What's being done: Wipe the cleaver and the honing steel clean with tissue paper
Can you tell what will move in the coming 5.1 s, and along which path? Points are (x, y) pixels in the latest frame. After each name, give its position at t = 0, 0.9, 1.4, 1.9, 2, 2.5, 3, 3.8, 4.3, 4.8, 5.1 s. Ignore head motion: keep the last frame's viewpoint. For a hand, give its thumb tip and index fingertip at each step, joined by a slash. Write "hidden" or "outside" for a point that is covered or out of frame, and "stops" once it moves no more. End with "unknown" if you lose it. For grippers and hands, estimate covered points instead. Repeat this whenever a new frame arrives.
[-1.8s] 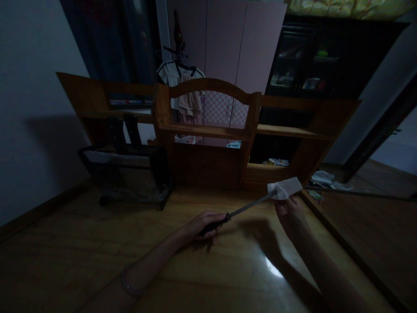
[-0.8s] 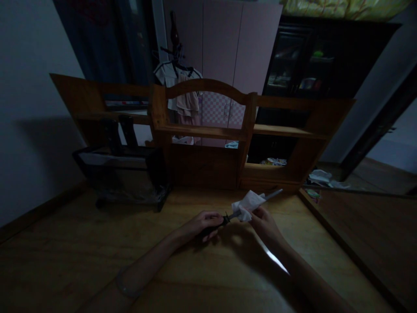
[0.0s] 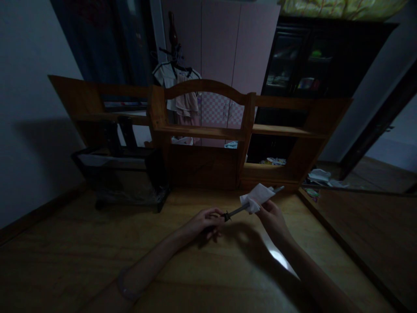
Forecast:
honing steel with black handle: (238, 210) (235, 210) (236, 210) (236, 209) (236, 209) (236, 209) (235, 208) (232, 205) stops
white tissue paper: (257, 197) (273, 189) (252, 200) (252, 201) (251, 201) (249, 202) (250, 202) (245, 199) (247, 200) (238, 206) (237, 206)
left hand: (224, 219)/(225, 218) (220, 209)/(225, 226) (220, 210)/(224, 227) (219, 209)/(224, 226) (219, 209)/(224, 226) (219, 209)/(224, 226) (219, 208)/(223, 226) (217, 206)/(223, 222) stops
right hand: (254, 202)/(251, 201) (265, 195)/(266, 190) (248, 207)/(248, 203) (253, 203)/(248, 200) (251, 206)/(246, 204) (251, 208)/(248, 202) (251, 209)/(249, 204) (252, 203)/(247, 202) (256, 202)/(255, 201) (259, 207)/(251, 204) (248, 219)/(240, 197)

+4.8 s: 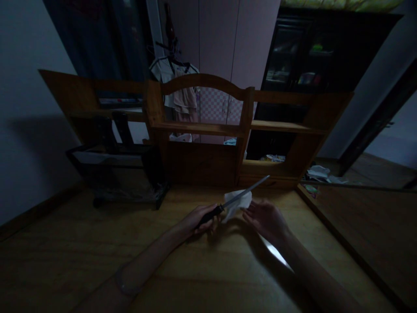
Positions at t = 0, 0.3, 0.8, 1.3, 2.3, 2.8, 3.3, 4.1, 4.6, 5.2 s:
honing steel with black handle: (231, 201) (229, 200) (230, 200) (231, 202) (236, 210) (236, 211) (232, 207) (234, 207) (236, 211) (236, 209)
white tissue paper: (237, 203) (235, 203) (235, 204) (236, 201) (240, 203) (240, 201) (249, 192) (241, 199) (241, 202) (250, 196)
right hand: (257, 204)/(249, 201) (246, 215)/(238, 194) (240, 213)/(237, 195) (243, 203)/(242, 189) (240, 207)/(235, 207) (240, 207)/(237, 206) (251, 199)/(262, 182) (243, 204)/(245, 200) (236, 212)/(236, 208) (244, 204)/(247, 201)

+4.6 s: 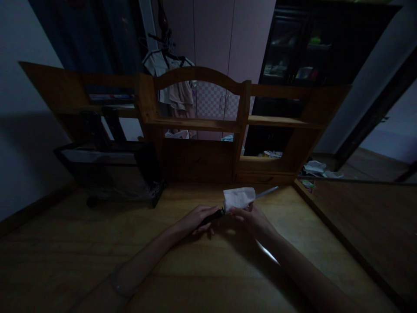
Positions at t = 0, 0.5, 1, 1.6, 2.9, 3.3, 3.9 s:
honing steel with black handle: (233, 207) (233, 206) (233, 204) (220, 191) (236, 207) (233, 205) (230, 204)
white tissue paper: (238, 198) (247, 192) (252, 186) (257, 181) (233, 210) (247, 200) (239, 202)
left hand: (217, 205)/(221, 223) (216, 205)/(221, 220) (216, 205)/(220, 220) (207, 198)/(214, 210) (218, 211)/(221, 223) (217, 208)/(220, 222) (217, 207)/(219, 221)
right hand: (233, 209)/(233, 204) (241, 201)/(244, 197) unknown

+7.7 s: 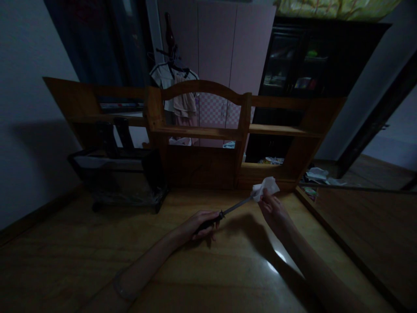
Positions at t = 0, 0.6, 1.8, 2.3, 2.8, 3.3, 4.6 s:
white tissue paper: (265, 189) (242, 205) (236, 210) (243, 205) (272, 188) (250, 199) (247, 201)
right hand: (264, 193)/(263, 194) (242, 209)/(238, 208) (237, 214)/(233, 214) (244, 207)/(239, 207) (271, 189)/(267, 183) (251, 201)/(246, 199) (247, 204)/(243, 202)

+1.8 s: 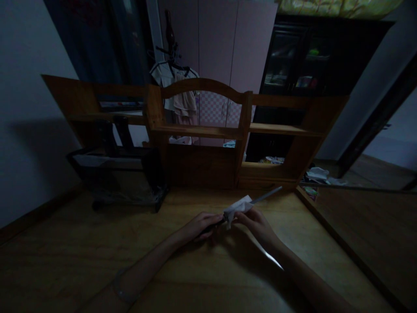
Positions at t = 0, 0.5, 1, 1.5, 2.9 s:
white tissue paper: (237, 210) (243, 205) (273, 187) (250, 199) (248, 200)
right hand: (237, 214)/(233, 214) (244, 206)/(240, 207) (272, 188)/(267, 183) (251, 201)/(247, 199) (248, 203)/(243, 201)

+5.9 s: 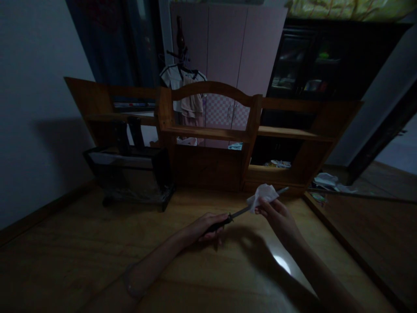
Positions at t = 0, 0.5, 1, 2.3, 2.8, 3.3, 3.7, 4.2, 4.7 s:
honing steel with black handle: (241, 212) (241, 212) (232, 199) (241, 211) (240, 207) (240, 208) (231, 201) stops
white tissue paper: (263, 197) (289, 187) (266, 192) hidden (242, 214) (241, 215) (239, 223) (237, 214) (241, 214)
left hand: (225, 213)/(220, 233) (225, 213)/(220, 232) (217, 204)/(215, 224) (224, 211)/(220, 231) (221, 207)/(222, 228) (220, 207)/(221, 227) (217, 203)/(217, 222) stops
right hand: (264, 200)/(259, 200) (283, 199)/(281, 189) (263, 201)/(257, 199) unknown

